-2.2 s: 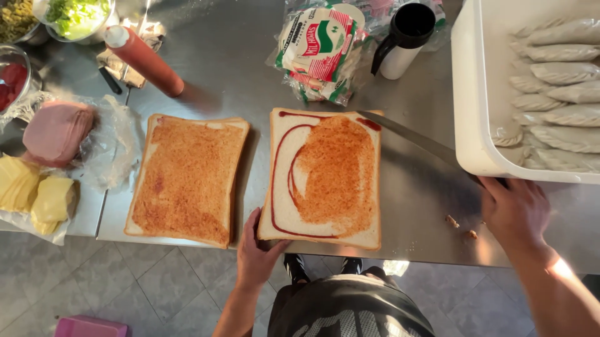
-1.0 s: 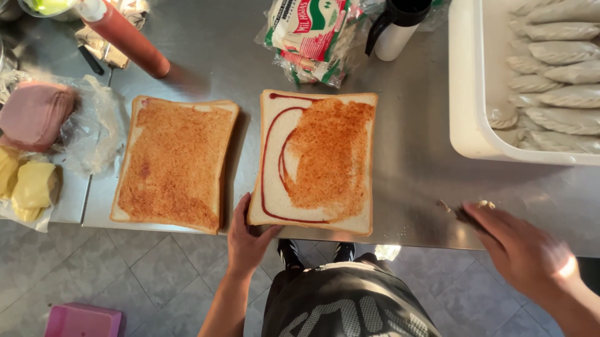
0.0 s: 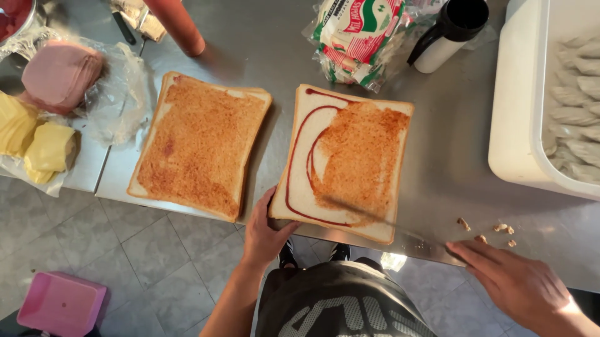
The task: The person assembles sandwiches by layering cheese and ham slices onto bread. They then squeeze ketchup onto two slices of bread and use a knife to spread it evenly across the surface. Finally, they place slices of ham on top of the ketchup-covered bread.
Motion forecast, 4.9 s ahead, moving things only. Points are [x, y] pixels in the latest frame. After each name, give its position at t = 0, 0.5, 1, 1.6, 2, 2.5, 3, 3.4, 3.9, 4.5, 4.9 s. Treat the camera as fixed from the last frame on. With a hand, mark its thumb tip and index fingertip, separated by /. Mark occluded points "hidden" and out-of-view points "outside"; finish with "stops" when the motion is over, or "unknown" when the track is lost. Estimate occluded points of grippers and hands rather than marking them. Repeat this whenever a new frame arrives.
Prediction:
long knife with black handle: [403, 230] [406, 142] [387, 139] [387, 170] [386, 124] [368, 116] [368, 143] [385, 205] [424, 186] [493, 199] [439, 168]
right hand: [473, 269]/[453, 241] [448, 191]/[443, 162] [434, 180]/[422, 155] [450, 202]/[435, 184] [435, 166]/[423, 141] [421, 150]/[404, 127] [428, 168]/[410, 152] [456, 217]/[428, 206] [483, 216]/[470, 199] [548, 248]/[542, 227] [503, 209]/[481, 182]

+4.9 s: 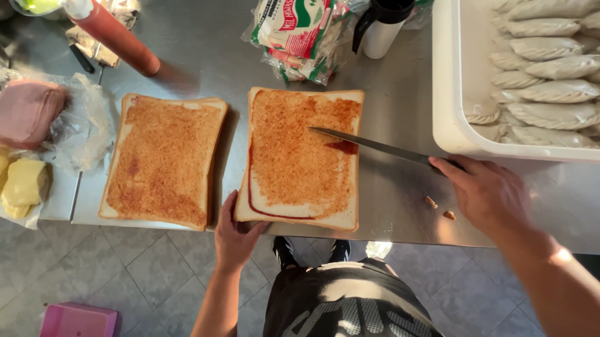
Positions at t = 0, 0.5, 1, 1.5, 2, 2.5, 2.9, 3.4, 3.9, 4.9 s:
long knife with black handle: [396, 152] [400, 199] [404, 248] [344, 246] [344, 294] [269, 286] [298, 279] [310, 287] [245, 284] [322, 169]
left hand: [265, 222]/[235, 192] [265, 223]/[235, 192] [264, 221]/[237, 190] [245, 231]/[239, 190] [234, 234]/[232, 189] [234, 243]/[230, 198] [232, 241]/[230, 197] [231, 241]/[231, 196] [231, 240]/[230, 197] [237, 226]/[235, 199]
right hand: [461, 183]/[436, 160] [484, 223]/[444, 206] [463, 298]/[450, 271] [325, 314]/[337, 291] outside/[333, 336] outside/[264, 316] outside/[283, 313] outside/[295, 318] [230, 331]/[249, 299] [359, 195]/[347, 175]

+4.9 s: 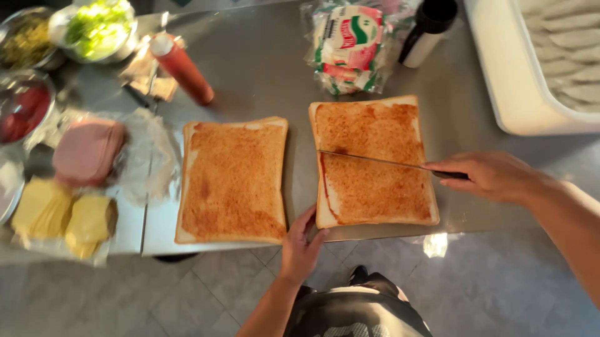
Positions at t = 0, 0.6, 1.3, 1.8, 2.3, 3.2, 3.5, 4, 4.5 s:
long knife with black handle: [398, 165] [417, 205] [412, 208] [418, 245] [385, 264] [412, 204] [363, 260] [392, 205] [401, 327]
left hand: [326, 229]/[316, 205] [328, 228]/[318, 209] [328, 229]/[317, 210] [326, 230]/[320, 210] [320, 239]/[318, 212] [322, 242]/[316, 211] stops
right hand: [445, 182]/[424, 167] [475, 213]/[447, 202] [464, 230]/[437, 210] [471, 285]/[450, 259] [415, 323]/[406, 292] [404, 265]/[413, 245] [375, 326]/[375, 287] [387, 259]/[395, 236] outside

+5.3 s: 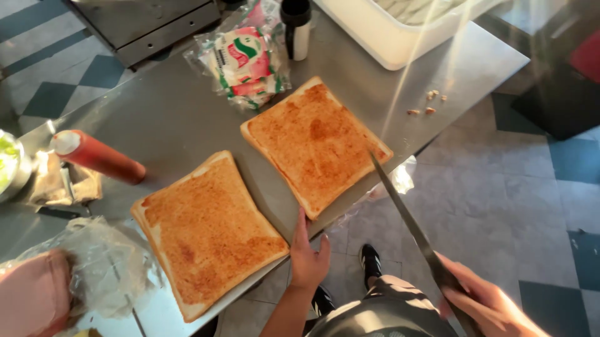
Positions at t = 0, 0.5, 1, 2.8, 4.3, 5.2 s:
long knife with black handle: [419, 236] [437, 246] [395, 122] hidden hidden hidden
left hand: [323, 237]/[301, 212] [325, 236]/[303, 210] [328, 239]/[304, 216] [21, 283]/[34, 266] [48, 267]/[52, 263] [27, 277]/[43, 239]
right hand: [443, 285]/[423, 256] [469, 298]/[467, 265] [415, 158]/[414, 134] outside outside outside

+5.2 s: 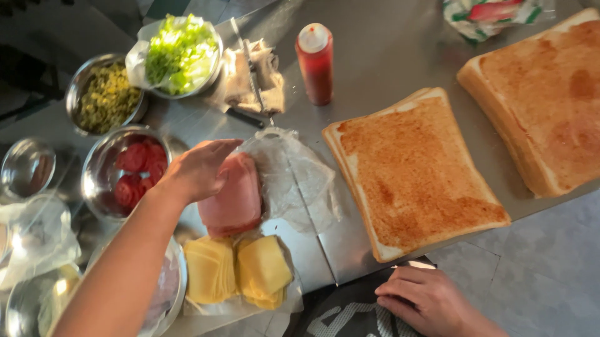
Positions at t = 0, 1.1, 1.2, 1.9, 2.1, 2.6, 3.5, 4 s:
small bunch of ham slices: hidden hidden hidden hidden hidden [225, 192] [214, 190] [207, 199]
left hand: [226, 174]/[240, 141] [214, 176]/[201, 160] [212, 178]/[203, 161] [209, 182]/[180, 192] [203, 178]/[189, 173] [203, 184]/[195, 170] [209, 195]/[214, 191] [212, 198]/[224, 206]
right hand: [377, 297]/[377, 294] [355, 315]/[355, 308] [355, 316]/[356, 309] [359, 307]/[358, 300] [355, 305]/[354, 298] [322, 290]/[320, 285] [243, 203]/[223, 179] [207, 199]/[202, 188]

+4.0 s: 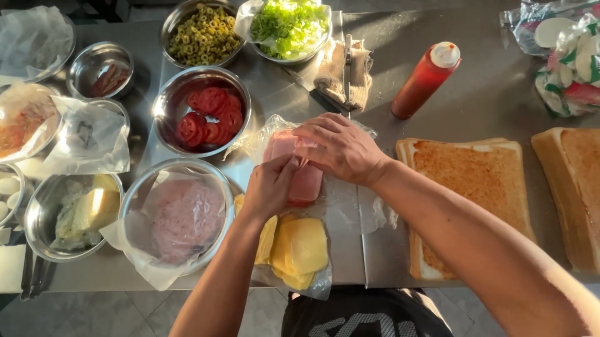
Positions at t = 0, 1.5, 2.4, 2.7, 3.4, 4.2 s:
small bunch of ham slices: [294, 159] [345, 221] [361, 200] [372, 207] [364, 238] [390, 270]
single ham slice: hidden hidden hidden hidden [431, 207] [483, 202]
left hand: [295, 160]/[299, 172] [280, 164]/[312, 153] [326, 191]/[375, 180] [335, 196]/[385, 193] [322, 197]/[381, 203] [335, 265]/[357, 237]
right hand: [304, 158]/[298, 147] [345, 204]/[343, 186] [369, 238]/[362, 232] [363, 239]/[361, 236] [457, 177]/[452, 169] [453, 177]/[448, 174]

